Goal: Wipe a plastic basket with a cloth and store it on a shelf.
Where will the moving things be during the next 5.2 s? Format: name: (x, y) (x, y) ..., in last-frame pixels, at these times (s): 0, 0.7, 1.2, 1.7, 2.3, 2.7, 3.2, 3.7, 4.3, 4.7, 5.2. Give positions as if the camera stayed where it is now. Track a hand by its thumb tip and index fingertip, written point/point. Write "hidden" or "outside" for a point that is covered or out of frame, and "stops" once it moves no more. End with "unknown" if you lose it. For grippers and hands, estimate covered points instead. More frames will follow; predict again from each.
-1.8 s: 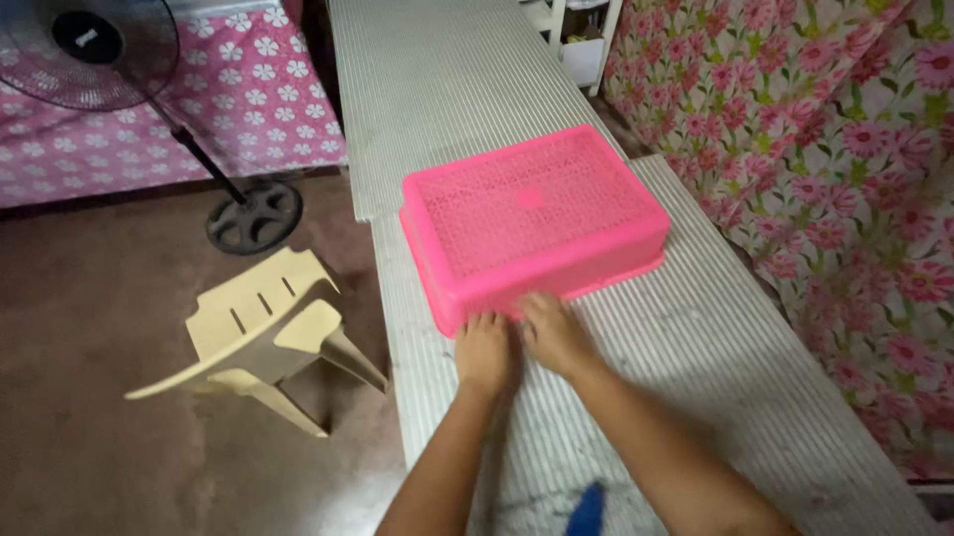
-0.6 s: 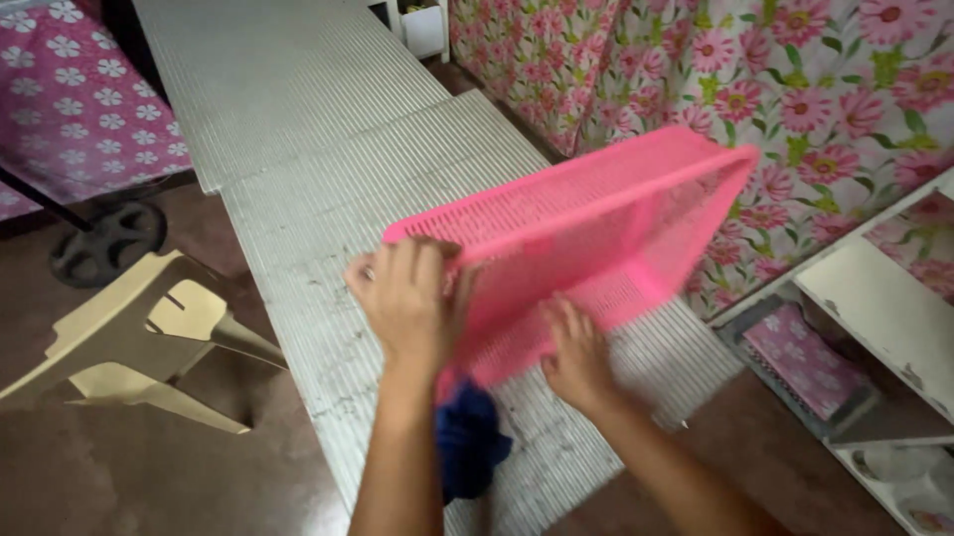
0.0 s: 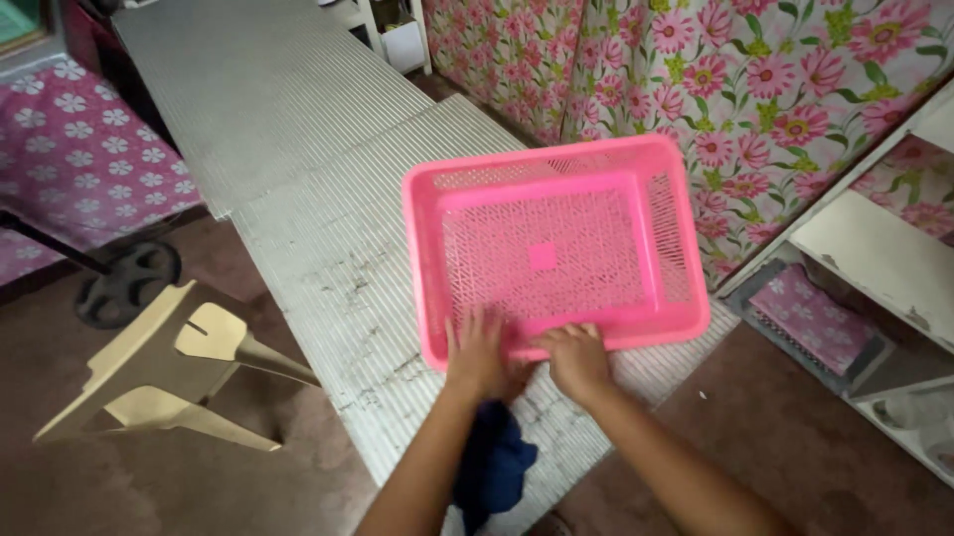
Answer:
pink plastic basket: (552, 250) (514, 262) (515, 271) (510, 263) (510, 271) (513, 266) (541, 255) (502, 245) (485, 261) (479, 255) (483, 268)
blue cloth: (493, 465) (528, 453) (532, 400) (541, 347) (620, 336) (496, 351) (567, 333) (517, 372) (574, 351) (493, 357) (531, 372)
left hand: (527, 364)/(503, 314) (448, 354)/(439, 348) (474, 363)/(453, 360) (450, 359)/(450, 354) (469, 369)/(453, 351) (456, 351)/(456, 345) (472, 354)/(476, 350) (491, 361)/(489, 357) (458, 372)/(448, 365) (461, 370)/(441, 360) (511, 407)/(499, 380)
right hand: (552, 355)/(532, 349) (502, 520)/(499, 438) (536, 429)/(537, 393) (538, 377)/(533, 328) (627, 367)/(619, 324) (491, 374)/(480, 329) (579, 351)/(555, 323) (519, 388)/(503, 368) (576, 382)/(555, 343) (506, 376)/(479, 345) (516, 388)/(506, 370)

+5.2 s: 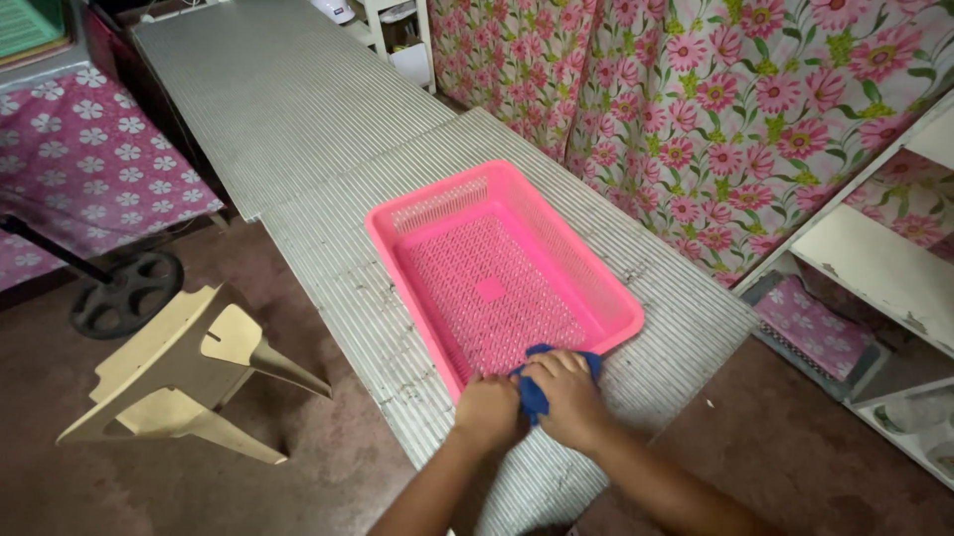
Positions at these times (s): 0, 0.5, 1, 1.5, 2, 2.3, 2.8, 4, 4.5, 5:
pink plastic basket: (499, 280) (506, 292) (497, 304) (516, 292) (511, 292) (516, 294) (537, 285) (520, 279) (524, 301) (546, 280)
blue cloth: (549, 380) (610, 357) (636, 350) (590, 351) (633, 334) (531, 370) (598, 347) (524, 392) (607, 388) (641, 365)
left hand: (524, 415)/(513, 389) (503, 391)/(486, 352) (559, 392)/(539, 375) (482, 401)/(458, 389) (489, 404)/(457, 394) (485, 400)/(461, 390) (485, 364)/(487, 360) (483, 421)/(485, 393) (545, 433)/(542, 437) (517, 363)/(521, 355)
right hand: (532, 396)/(523, 378) (619, 385)/(597, 362) (644, 371)/(618, 359) (581, 369)/(562, 343) (644, 360)/(631, 324) (528, 396)/(513, 364) (609, 376)/(585, 350) (499, 431)/(485, 393) (591, 412)/(577, 391) (633, 402)/(607, 381)

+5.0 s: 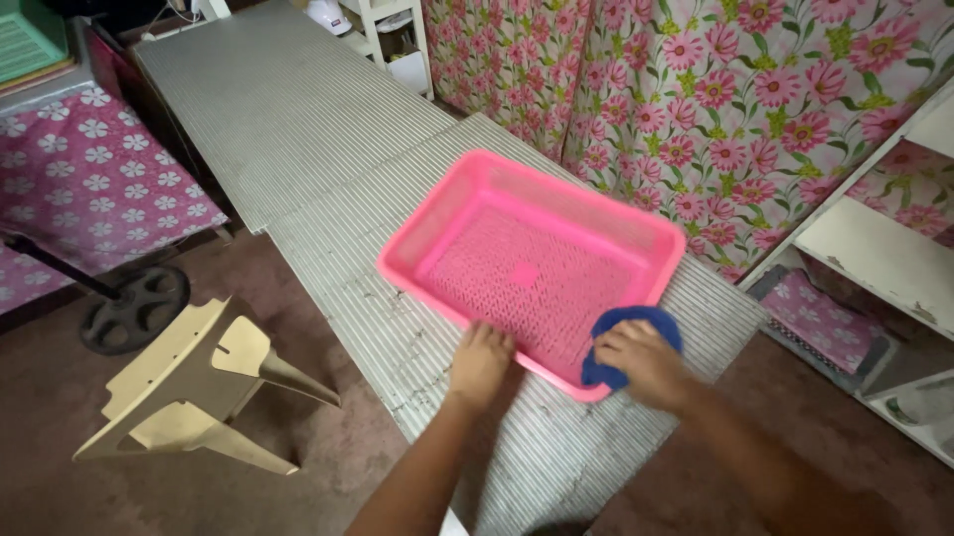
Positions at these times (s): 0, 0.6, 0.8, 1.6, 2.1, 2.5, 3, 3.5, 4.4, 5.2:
pink plastic basket: (531, 268) (463, 311) (453, 300) (470, 335) (486, 308) (486, 309) (489, 314) (487, 310) (490, 303) (502, 296)
blue cloth: (629, 342) (585, 388) (602, 323) (578, 375) (567, 326) (527, 343) (580, 349) (577, 354) (548, 349) (504, 384)
left hand: (508, 350)/(512, 343) (548, 411)/(523, 391) (532, 409)/(510, 369) (528, 424)/(520, 378) (449, 424)/(467, 387) (456, 418)/(465, 387) (463, 415)/(483, 386) (463, 421)/(481, 381) (459, 429)/(479, 378) (437, 445)/(434, 398)
right hand: (624, 378)/(598, 361) (584, 391)/(565, 365) (621, 333)/(610, 309) (532, 389)/(551, 364) (546, 350)/(533, 333) (518, 358)/(506, 343) (577, 373)/(558, 359) (577, 384)/(555, 367) (536, 377)/(519, 358) (497, 416)/(468, 396)

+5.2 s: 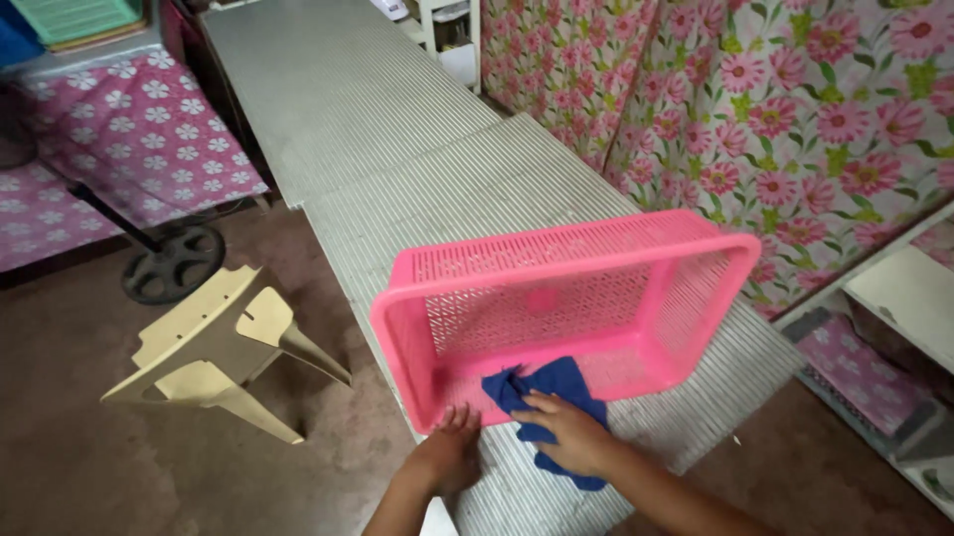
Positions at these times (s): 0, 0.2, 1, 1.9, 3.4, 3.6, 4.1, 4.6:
pink plastic basket: (556, 317) (554, 315) (562, 313) (563, 315) (512, 253) (506, 275) (511, 278) (512, 287)
blue cloth: (550, 409) (542, 389) (531, 419) (495, 422) (575, 442) (619, 416) (599, 403) (583, 397)
left hand: (474, 463)/(475, 413) (475, 461)/(475, 413) (465, 459)/(491, 436) (449, 454)/(452, 463) (557, 427)/(554, 388) (541, 427)/(545, 396) (539, 426)/(539, 401) (516, 433)/(531, 404)
right hand: (539, 443)/(511, 417) (511, 402)/(498, 374) (512, 456)/(489, 431) (462, 450)/(441, 423) (578, 372)/(584, 354) (618, 343)/(630, 330) (545, 426)/(544, 398) (533, 404)/(528, 374)

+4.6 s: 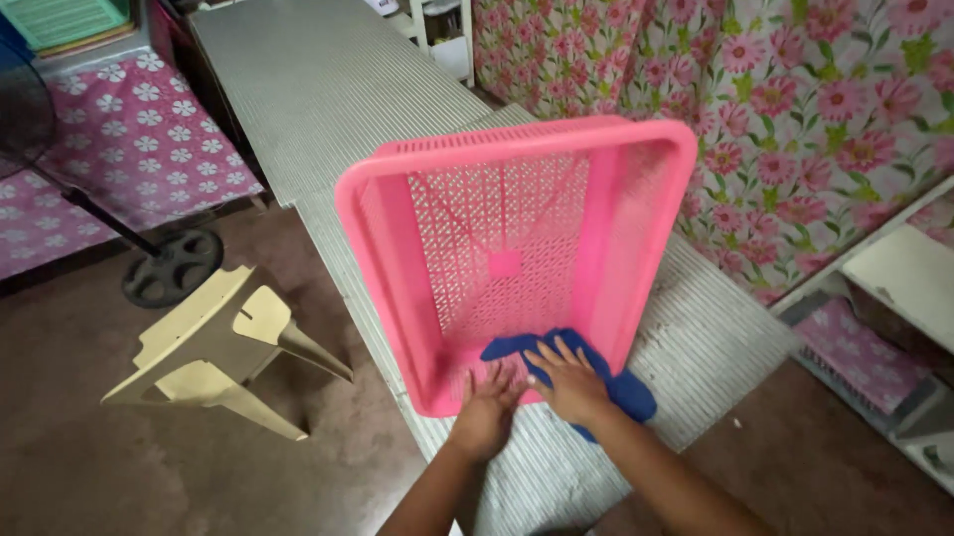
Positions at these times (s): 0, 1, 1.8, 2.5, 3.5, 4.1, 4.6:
pink plastic basket: (511, 265) (518, 263) (558, 254) (594, 241) (571, 253) (545, 255) (514, 233)
blue cloth: (578, 374) (567, 392) (559, 381) (565, 390) (548, 404) (573, 417) (601, 449)
left hand: (511, 407)/(527, 380) (473, 437)/(480, 397) (481, 459)/(493, 416) (499, 454)/(518, 420) (505, 449)/(501, 416) (502, 410)/(497, 417) (523, 398)/(498, 359)
right hand: (529, 380)/(525, 351) (515, 427)/(501, 395) (484, 381)/(479, 357) (493, 391)/(485, 375) (493, 411)/(482, 388) (519, 430)/(507, 403) (592, 405)/(587, 391)

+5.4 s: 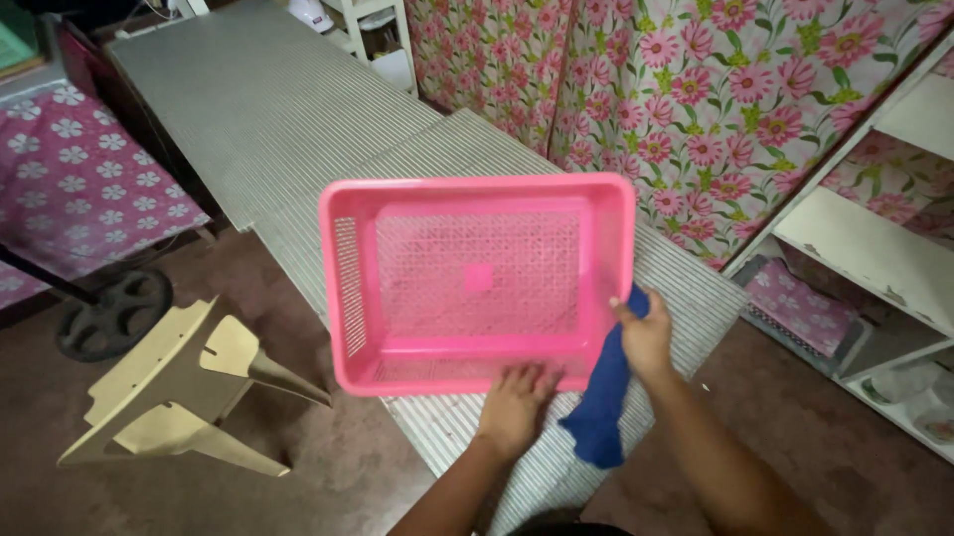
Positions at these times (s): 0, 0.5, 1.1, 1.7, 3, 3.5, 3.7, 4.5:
pink plastic basket: (479, 283) (470, 269) (478, 294) (469, 288) (542, 286) (575, 292) (580, 298) (596, 302)
blue cloth: (604, 390) (626, 360) (589, 367) (569, 367) (606, 389) (598, 387) (576, 409) (529, 392)
left hand: (551, 395)/(561, 367) (541, 376)/(555, 353) (510, 402)/(526, 365) (485, 415)/(497, 369) (460, 418)/(472, 386) (467, 452)/(488, 413) (465, 462)/(490, 417) (476, 465)/(473, 443)
right hand: (615, 300)/(634, 287) (621, 358)/(626, 340) (542, 358)/(547, 333) (518, 358)/(509, 334) (528, 388)/(519, 358) (516, 383)/(507, 356) (506, 428)/(492, 404) (452, 391)/(448, 372)

